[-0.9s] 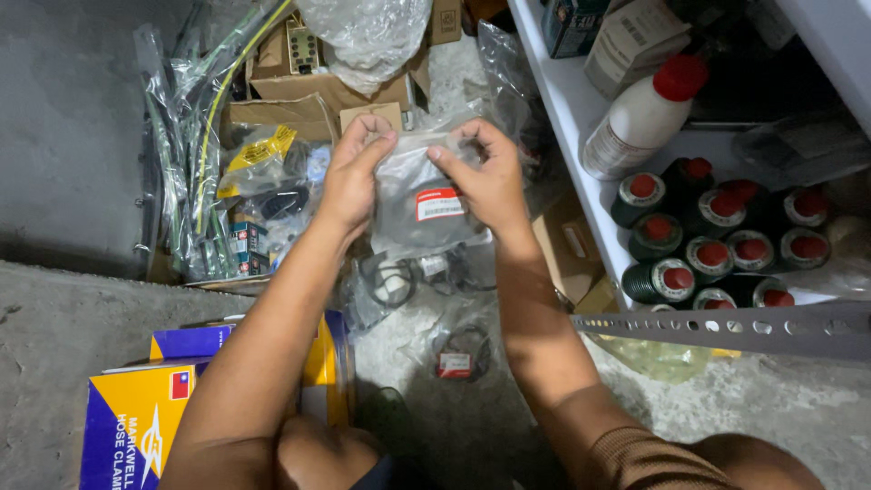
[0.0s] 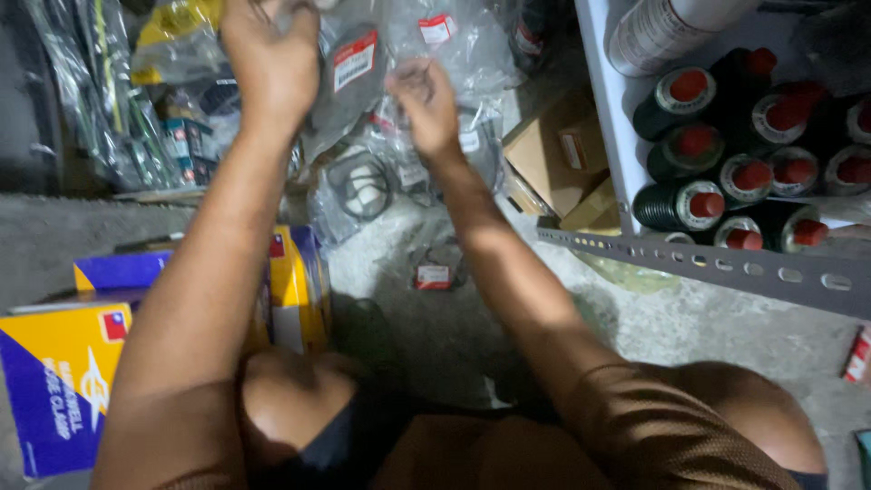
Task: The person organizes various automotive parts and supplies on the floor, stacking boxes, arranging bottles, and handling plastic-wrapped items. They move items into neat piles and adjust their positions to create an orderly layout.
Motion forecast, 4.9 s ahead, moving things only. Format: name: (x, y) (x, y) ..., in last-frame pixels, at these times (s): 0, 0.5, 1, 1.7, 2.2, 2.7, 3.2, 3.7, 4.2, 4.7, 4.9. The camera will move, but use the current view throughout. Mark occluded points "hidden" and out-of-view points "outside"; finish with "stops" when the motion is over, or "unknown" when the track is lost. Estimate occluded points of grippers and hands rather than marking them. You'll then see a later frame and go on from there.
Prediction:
bunch of bagged gaskets with red labels: (347, 75) (334, 67) (323, 60) outside (384, 29) outside outside outside outside outside outside
bagged black gasket with red label: hidden hidden hidden (443, 49) outside outside (411, 20) outside outside outside outside
bagged black gasket with red label: hidden hidden hidden hidden hidden hidden hidden hidden hidden (354, 89) (377, 2)

